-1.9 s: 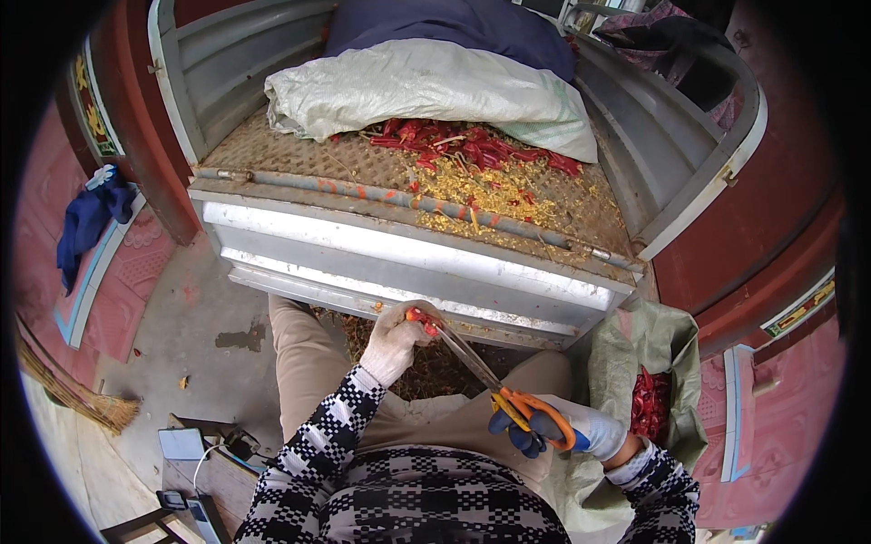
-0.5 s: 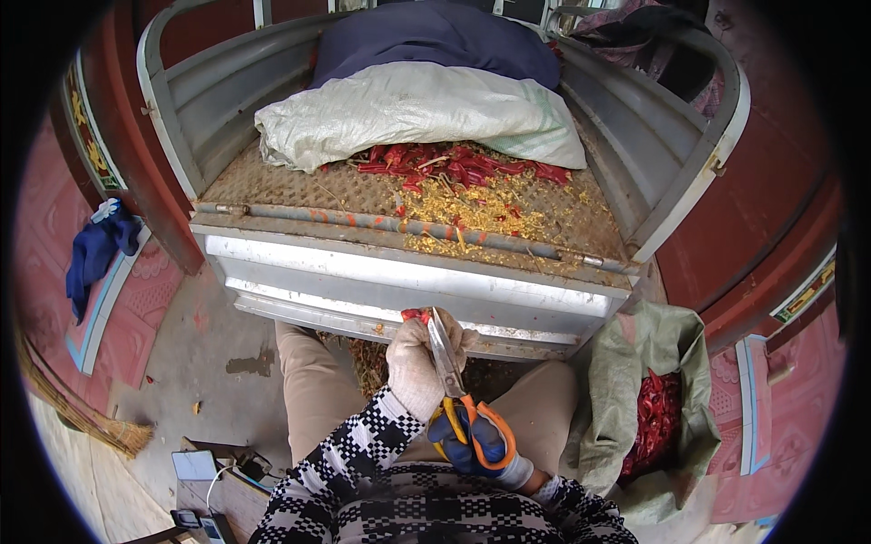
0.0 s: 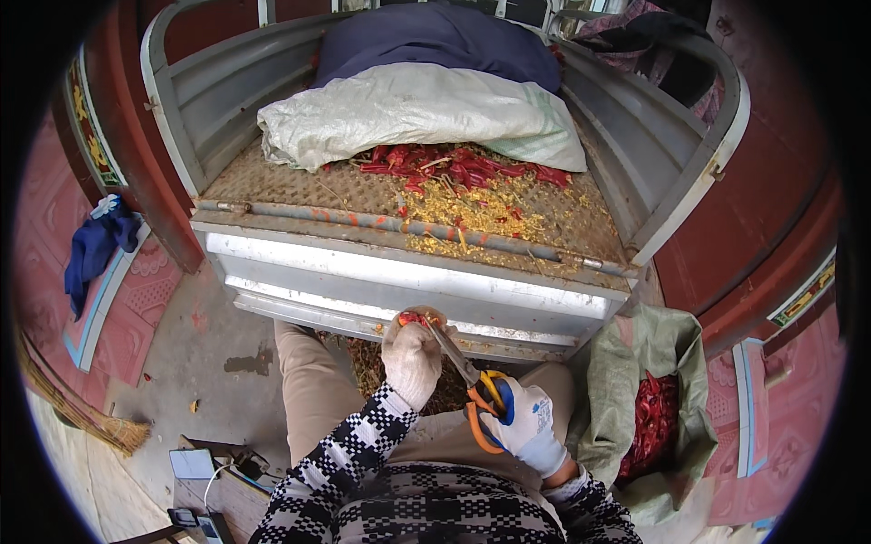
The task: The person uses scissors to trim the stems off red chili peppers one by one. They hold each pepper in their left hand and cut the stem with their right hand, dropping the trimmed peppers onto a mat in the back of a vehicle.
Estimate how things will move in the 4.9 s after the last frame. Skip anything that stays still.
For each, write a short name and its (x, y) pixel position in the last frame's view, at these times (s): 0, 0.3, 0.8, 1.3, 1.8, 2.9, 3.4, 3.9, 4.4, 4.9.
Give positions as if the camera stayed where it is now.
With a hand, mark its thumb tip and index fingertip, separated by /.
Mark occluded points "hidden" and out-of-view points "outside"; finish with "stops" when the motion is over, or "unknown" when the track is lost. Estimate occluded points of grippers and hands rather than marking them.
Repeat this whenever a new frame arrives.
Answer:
orange and yellow handled scissors: (475, 382) (487, 380) (495, 374) (500, 378) (507, 375) (600, 252) stops
small bunch of red chili peppers: (412, 320) (420, 322) (419, 326) (438, 331) (436, 336) (448, 342) (473, 340) hidden hidden hidden
left hand: (423, 333)/(428, 313) (428, 333)/(435, 317) (430, 338)/(433, 330) (439, 343)/(438, 340) (438, 346)/(441, 340) (453, 352)/(456, 340) (465, 348)/(472, 325) (495, 389)/(492, 333) (423, 388)/(428, 367) (412, 374)/(425, 369)
right hand: (477, 416)/(490, 379) (493, 413)/(512, 378) (502, 409)/(518, 371) (499, 405)/(506, 378) (516, 407)/(531, 370) (602, 262)/(622, 260) (469, 343)/(490, 301) (664, 357)/(677, 340) (553, 159)/(585, 133) (583, 87)/(598, 82)

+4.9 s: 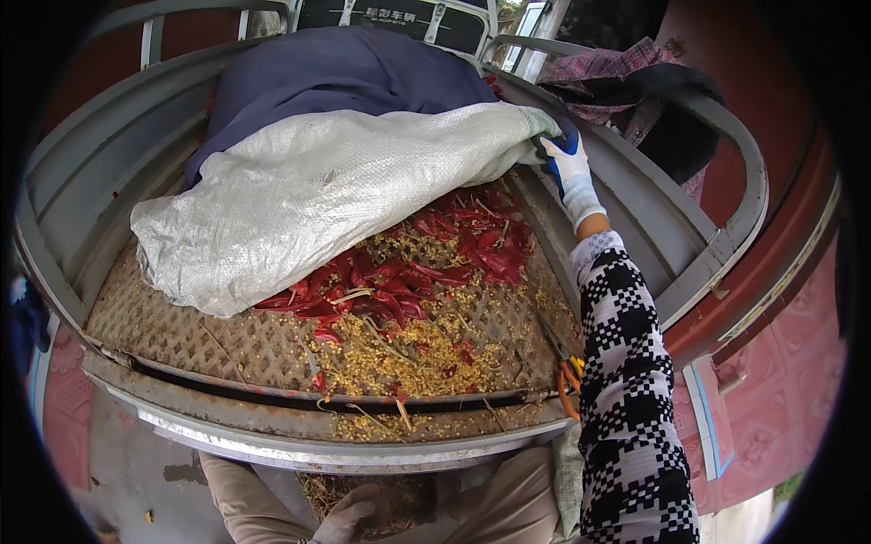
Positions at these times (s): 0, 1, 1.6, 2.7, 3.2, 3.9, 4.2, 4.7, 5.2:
white woven sack: (340, 190) (314, 209) (324, 229) (305, 210) (303, 215) (315, 208) stops
bunch of dried red chili peppers: hidden hidden hidden hidden hidden (500, 301) (472, 388) (392, 508) (395, 518)
left hand: (366, 516)/(376, 500) (358, 508)/(369, 498) (359, 512)/(369, 504) (360, 499)/(365, 486) (353, 502)/(359, 489) (373, 515)/(379, 497) (390, 523)/(398, 497) (396, 523)/(408, 500) (400, 530)/(413, 524)
right hand: (534, 143)/(549, 132) (471, 188)/(473, 168) (475, 202)/(481, 190) (443, 223)/(436, 218) (495, 252)/(499, 251) (511, 303)/(500, 298) (483, 401)/(480, 375) (418, 533)/(418, 518) (417, 523)/(400, 512)

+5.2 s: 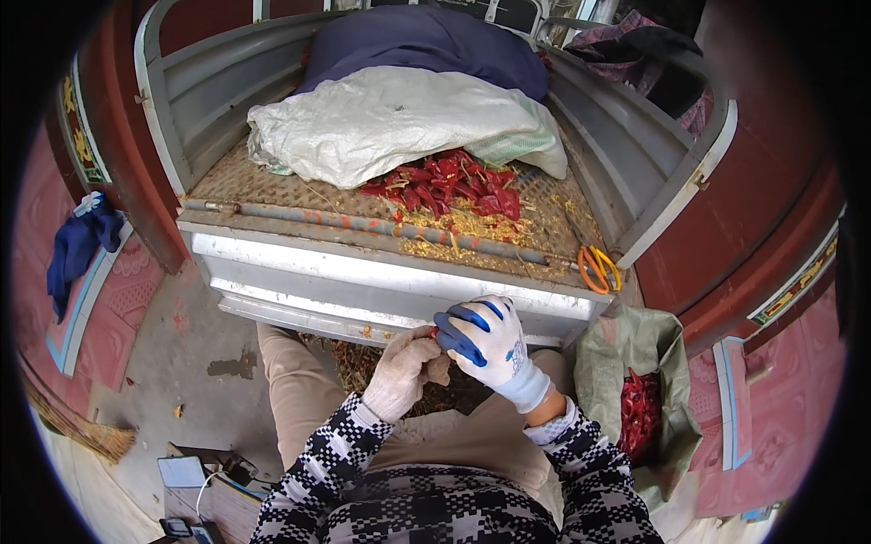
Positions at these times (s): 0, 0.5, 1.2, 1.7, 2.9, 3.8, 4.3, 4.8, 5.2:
orange and yellow handled scissors: (591, 257) (591, 257) (591, 257) (576, 295) (492, 404) (465, 404) (479, 384) (475, 378) (558, 270)
bunch of dried red chili peppers: (434, 333) (441, 355) (445, 351) (428, 337) (413, 346) (407, 347) (413, 345) stops
left hand: (436, 344)/(448, 347) (434, 365)/(441, 369) (440, 363)/(456, 358) (425, 348)/(439, 342) (405, 352)/(421, 344) (406, 351)/(394, 360) (411, 352)/(417, 354) (414, 359)/(423, 356) (416, 363)/(429, 351)
right hand: (451, 348)/(440, 322) (453, 352)/(442, 339) (597, 283)/(612, 259) (577, 324)/(572, 314) (525, 404)/(483, 445) (505, 383)/(480, 439) (473, 423)/(478, 381) (486, 410)/(494, 372) (550, 293)/(566, 277)

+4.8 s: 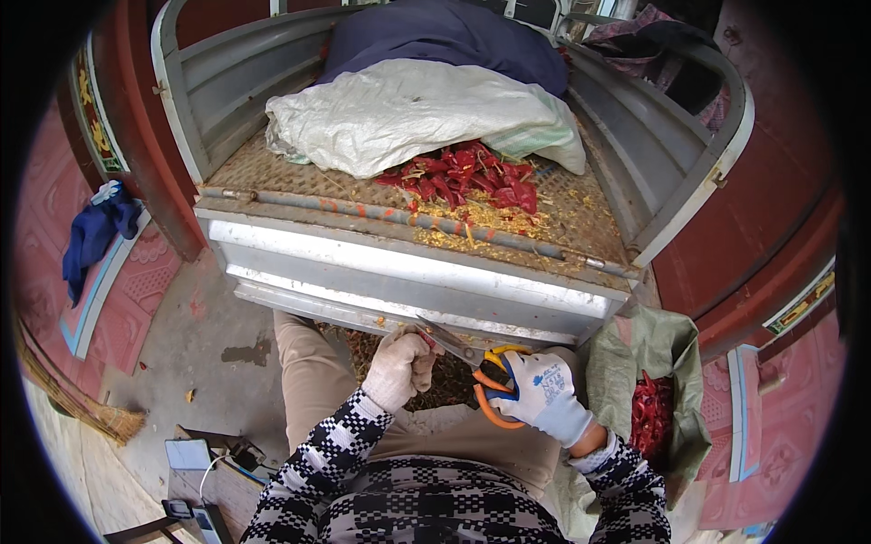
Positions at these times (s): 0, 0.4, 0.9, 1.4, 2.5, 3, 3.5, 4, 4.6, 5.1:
orange and yellow handled scissors: (482, 367) (570, 259) (577, 246) (583, 232) stops
bunch of dried red chili peppers: (426, 339) (426, 339) (433, 334) (436, 336) (441, 320) (445, 317) (433, 317) (444, 328) (442, 333) (427, 330)
left hand: (424, 348)/(433, 346) (426, 352)/(439, 341) (433, 358)/(454, 328) (440, 339)/(453, 340) (443, 321)/(455, 311) (443, 320)/(458, 306) (446, 330)/(453, 314) (449, 344)/(454, 330) (447, 348)/(455, 334) (431, 346)/(441, 336)
right hand: (495, 403)/(504, 365) (563, 287)/(581, 271) (543, 203)/(553, 177) (562, 188)/(560, 179) (525, 245)/(523, 226) (478, 319)/(471, 299) (466, 327)/(476, 308) (460, 322)/(457, 320) (471, 309)/(467, 328) (502, 272)/(501, 261)

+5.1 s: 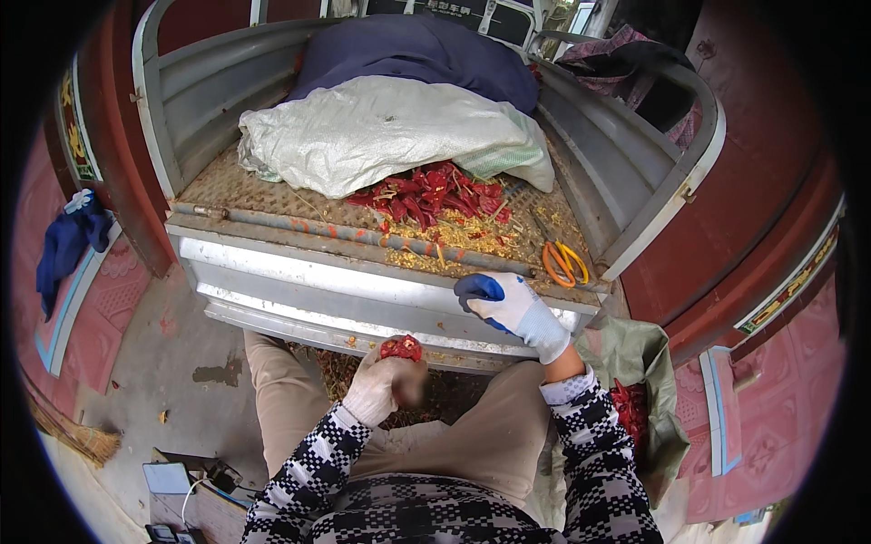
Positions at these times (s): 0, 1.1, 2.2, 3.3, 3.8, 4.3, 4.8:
bunch of dried red chili peppers: (401, 351) (395, 340) (407, 350) (391, 345) (371, 342) (377, 335) (376, 329)
slender red chili pepper: hidden (452, 339) (429, 359) (413, 344) hidden hidden hidden
red chili pepper: hidden hidden hidden hidden hidden (429, 301) (400, 321)
left hand: (405, 366)/(415, 356) (413, 356)/(419, 340) (419, 360)/(416, 342) (410, 363)/(408, 321) (394, 358)/(392, 337) (407, 351)/(402, 327) (398, 347)/(389, 322)
right hand: (474, 292)/(473, 281) (481, 334)/(480, 325) (443, 339)/(432, 342) (435, 245)/(447, 228) (452, 203)/(459, 199) (442, 317)/(445, 301) (417, 321)/(418, 309)

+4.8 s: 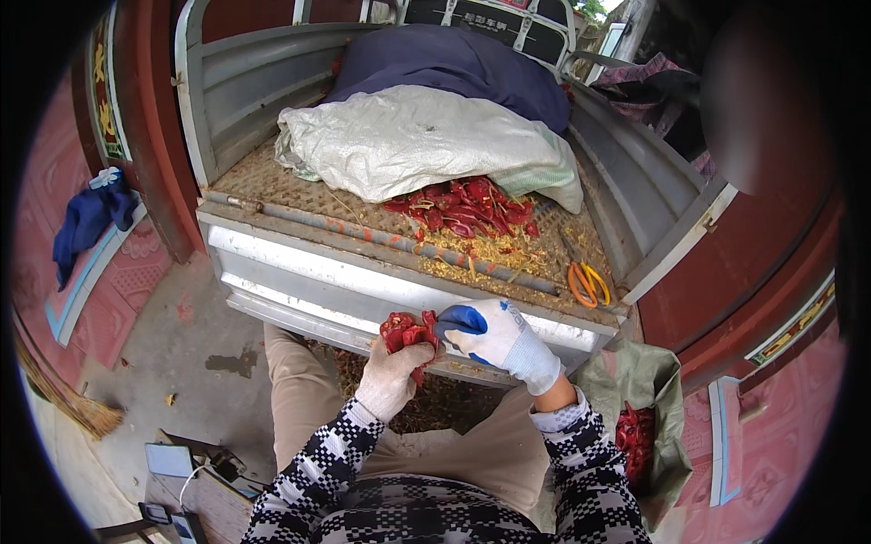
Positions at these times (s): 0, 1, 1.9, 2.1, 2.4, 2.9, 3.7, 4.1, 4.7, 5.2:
bunch of dried red chili peppers: (406, 333) (397, 335) (404, 334) (414, 333) (415, 338) (423, 346) (391, 339) (390, 332) (411, 328) (414, 340)
broad red chili pepper: hidden hidden hidden hidden hidden hidden hidden (486, 270) (441, 335) (438, 342)
left hand: (426, 352)/(419, 328) (416, 345)/(411, 322) (424, 342)/(420, 325) (430, 351)/(425, 326) (442, 356)/(441, 330) (444, 364)/(443, 352) (411, 351)/(411, 344) (419, 351)/(418, 329) (447, 352)/(437, 313) (447, 361)/(444, 340)
right hand: (447, 329)/(449, 318) (473, 243)/(486, 216) (438, 352)/(443, 334) (455, 334)/(459, 316) (447, 337)/(446, 319) (469, 310)/(457, 318) (465, 217)/(466, 195) (514, 259)/(517, 253) (466, 331)/(465, 316) (457, 355)/(454, 323)

